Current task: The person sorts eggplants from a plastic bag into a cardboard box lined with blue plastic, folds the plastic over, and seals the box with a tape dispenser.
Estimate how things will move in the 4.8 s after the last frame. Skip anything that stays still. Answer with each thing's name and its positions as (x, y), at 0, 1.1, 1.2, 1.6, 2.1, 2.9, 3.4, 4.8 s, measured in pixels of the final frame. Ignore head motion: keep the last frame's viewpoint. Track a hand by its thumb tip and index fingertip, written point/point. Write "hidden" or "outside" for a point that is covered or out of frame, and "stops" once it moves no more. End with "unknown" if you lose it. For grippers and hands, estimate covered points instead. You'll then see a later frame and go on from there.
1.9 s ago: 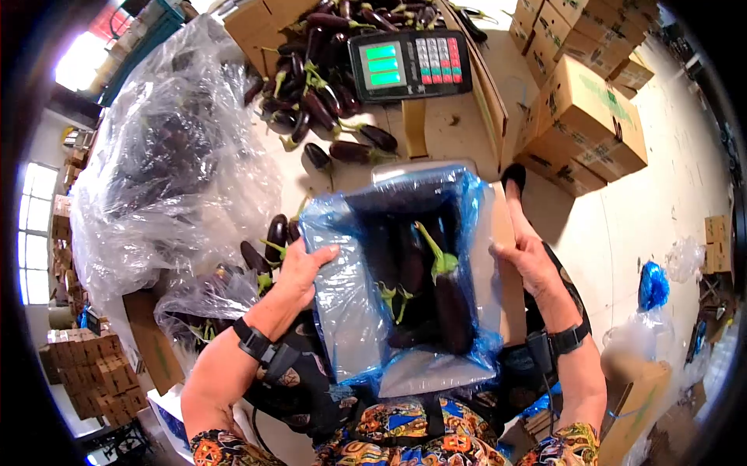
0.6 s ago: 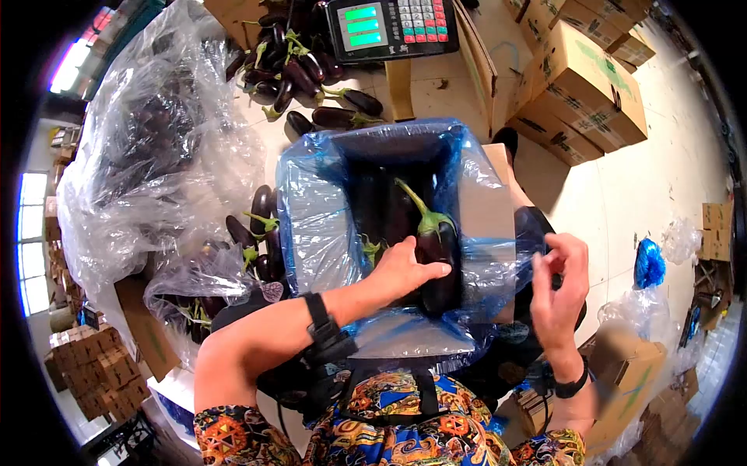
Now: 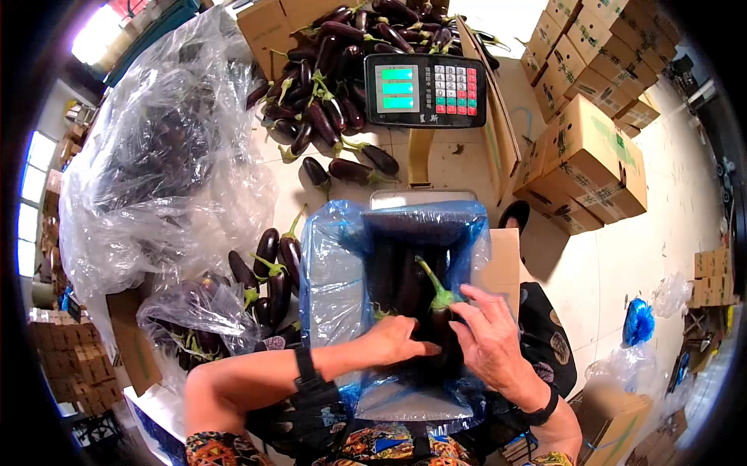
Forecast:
plump dark eggplant with thick green stem: (444, 330) (444, 336) (444, 336) (444, 336) (444, 336) (444, 336) (444, 336) (268, 322)
dark eggplant with green stem: hidden hidden hidden (298, 338) (289, 336) (289, 299) (289, 299) hidden
left hand: (433, 354)/(413, 329) (293, 271)/(299, 264) (290, 274)/(293, 267) (297, 366)/(296, 361) (293, 337)/(285, 317) (255, 300)/(256, 293) (294, 314)/(277, 295) (297, 360)/(290, 259)
right hand: (458, 326)/(459, 304) (494, 299)/(497, 280) (486, 307)/(486, 290) (422, 355)/(422, 343) (438, 335)/(432, 322) (463, 322)/(459, 300) (450, 328)/(453, 303) (265, 255)/(277, 247)

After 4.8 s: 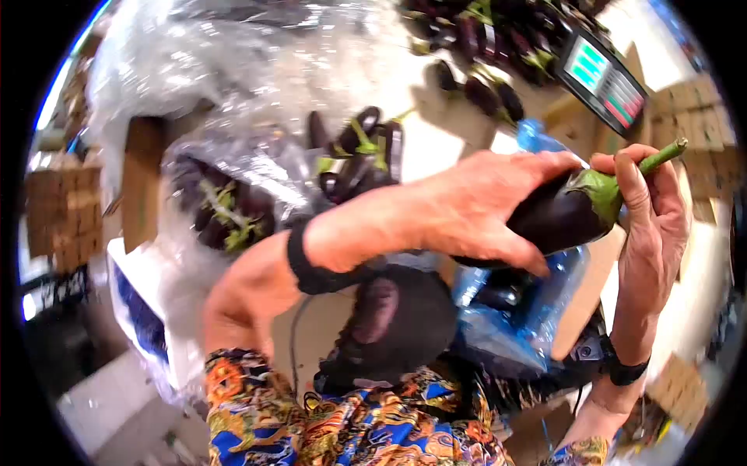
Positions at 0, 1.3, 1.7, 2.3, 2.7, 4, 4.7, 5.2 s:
plump dark eggplant with thick green stem: (554, 216) (212, 242) stops
dark eggplant with green stem: hidden (362, 179) (386, 154) (523, 273) (543, 277) (533, 283) stops
long purple eggplant with curved stem: (330, 185) (330, 185) (330, 185) (330, 185) (330, 185) (334, 200) (329, 192) (302, 199)
left hand: (536, 273)/(571, 160) (377, 200)/(363, 180) (386, 147)/(379, 127) (420, 150)/(422, 144) (331, 172)/(329, 164) (342, 191)/(330, 175) (339, 208)/(318, 173) (268, 232)/(242, 165)
right hand: (627, 158)/(620, 154) (568, 306)/(576, 282) (567, 312)/(579, 290) (533, 234)/(528, 229) (559, 234)/(560, 239) (553, 237)/(556, 236) (551, 236)/(561, 230) (545, 265)/(565, 240)

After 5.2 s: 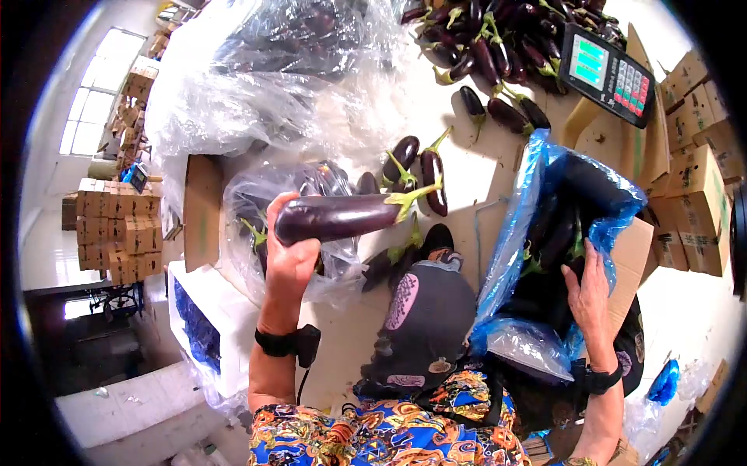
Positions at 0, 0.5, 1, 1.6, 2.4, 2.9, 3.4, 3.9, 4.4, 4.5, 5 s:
blue plastic liner: (554, 254) (554, 254) (554, 254) (554, 254) (554, 254) (561, 259) (560, 254) (578, 250) (563, 279) (569, 287) (582, 304)
long purple eggplant with curved stem: (341, 217) (520, 305) (569, 288) (537, 282) (532, 284) (526, 278) (526, 278) (526, 278) hidden hidden hidden
left hand: (313, 241)/(293, 192) (478, 359)/(482, 257) (522, 309)/(567, 265) (550, 292)/(532, 241) (537, 285)/(547, 232) (544, 149)/(527, 112) (544, 156)/(536, 144) (562, 138)/(565, 131) (524, 288)/(536, 281) (544, 270)/(558, 251) (578, 276)/(584, 261)
right hand: (569, 268)/(587, 240) (578, 332)/(571, 274) (629, 275)/(600, 275) (563, 267)/(583, 251) (560, 271)/(581, 246) (632, 217)/(641, 204) (618, 211)/(625, 192) (644, 216)/(646, 211) (600, 312)/(601, 304) (594, 321)/(598, 309) (595, 353)/(589, 348)

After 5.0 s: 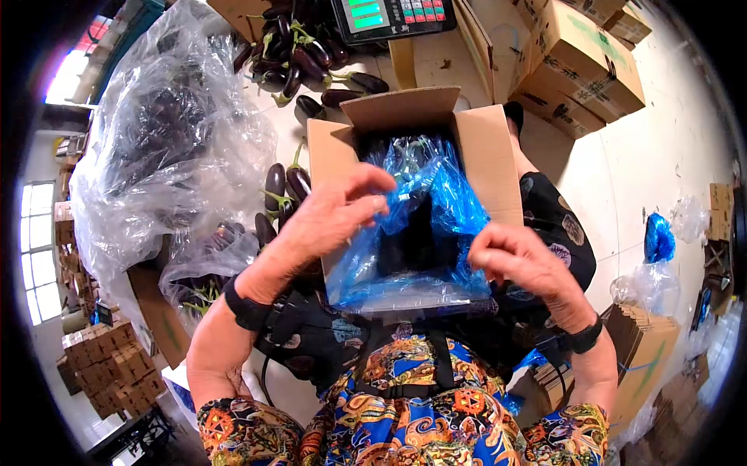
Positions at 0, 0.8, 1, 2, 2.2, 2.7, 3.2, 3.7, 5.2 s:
blue plastic liner: (411, 227) (415, 215) (414, 204) (404, 194) (407, 197) (408, 188) (414, 192) (412, 186) (432, 198)
left hand: (385, 204)/(393, 187) (375, 272)/(389, 211) (406, 235)/(418, 170) (350, 227)/(354, 213) (374, 264)/(378, 261) (461, 272)/(472, 259) (415, 220)/(422, 211) (411, 229)/(415, 226) (413, 235)/(409, 156)
right hand: (476, 265)/(472, 263) (477, 259)/(469, 237) (451, 245)/(445, 237) (425, 231)/(418, 223) (441, 218)/(431, 206) (412, 233)/(413, 235) (423, 261)/(420, 250) (434, 258)/(435, 252) (466, 238)/(489, 189)

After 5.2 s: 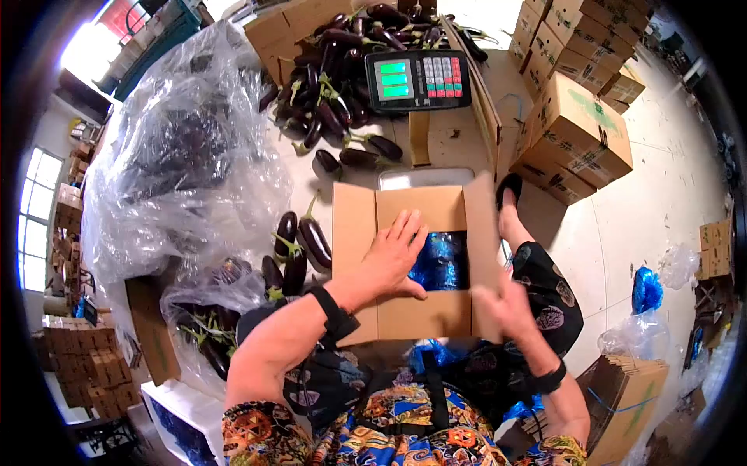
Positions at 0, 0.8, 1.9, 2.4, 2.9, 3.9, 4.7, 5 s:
cardboard box: (418, 262) (417, 250) (421, 249) (426, 246) (422, 242) stops
yellow tape dispenser: hidden hidden (536, 298) (543, 280) (541, 287) (479, 224) (415, 231) (406, 230)
left hand: (420, 293)/(422, 223) (403, 192)/(389, 170) (428, 204)/(426, 168) (433, 181)/(424, 172) (434, 181)/(424, 172) (442, 198)/(443, 214) (321, 220)/(326, 230) (334, 225)/(332, 235)
right hand: (468, 297)/(489, 256) (424, 323)/(430, 268) (543, 257)/(552, 228) (538, 302)/(554, 281) (536, 295)/(551, 294) (485, 260)/(492, 211) (444, 254)/(434, 212) (436, 251)/(423, 211)

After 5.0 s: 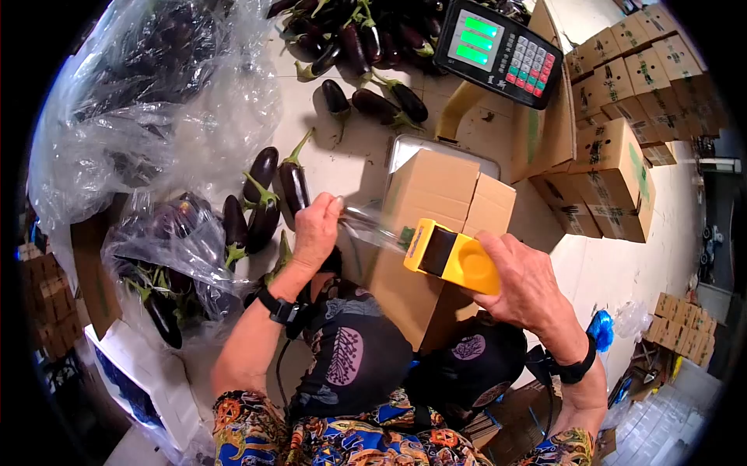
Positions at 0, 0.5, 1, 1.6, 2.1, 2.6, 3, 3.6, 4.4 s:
cardboard box: (441, 245) (436, 241) (442, 241) (459, 246) (460, 255) (443, 252) (471, 253) (429, 219) (410, 216)
yellow tape dispenser: (453, 257) (450, 256) (454, 258) (456, 261) (511, 285) (495, 279) (521, 302) (443, 210) (495, 276)
left hand: (338, 199)/(332, 209) (380, 222)/(377, 216) (388, 177)/(388, 160) (472, 200)/(470, 163) (476, 195)/(475, 169) (412, 182)/(415, 185) (454, 182)/(463, 201) (401, 165)/(392, 145) (373, 166)/(371, 154)
right hand: (476, 291)/(481, 241) (476, 290)/(476, 238) (476, 294)/(479, 239) (479, 290)/(486, 245) (522, 308)/(536, 273) (493, 295)/(507, 268) (519, 314)/(534, 292) (457, 246)/(478, 216) (497, 298)/(515, 276)

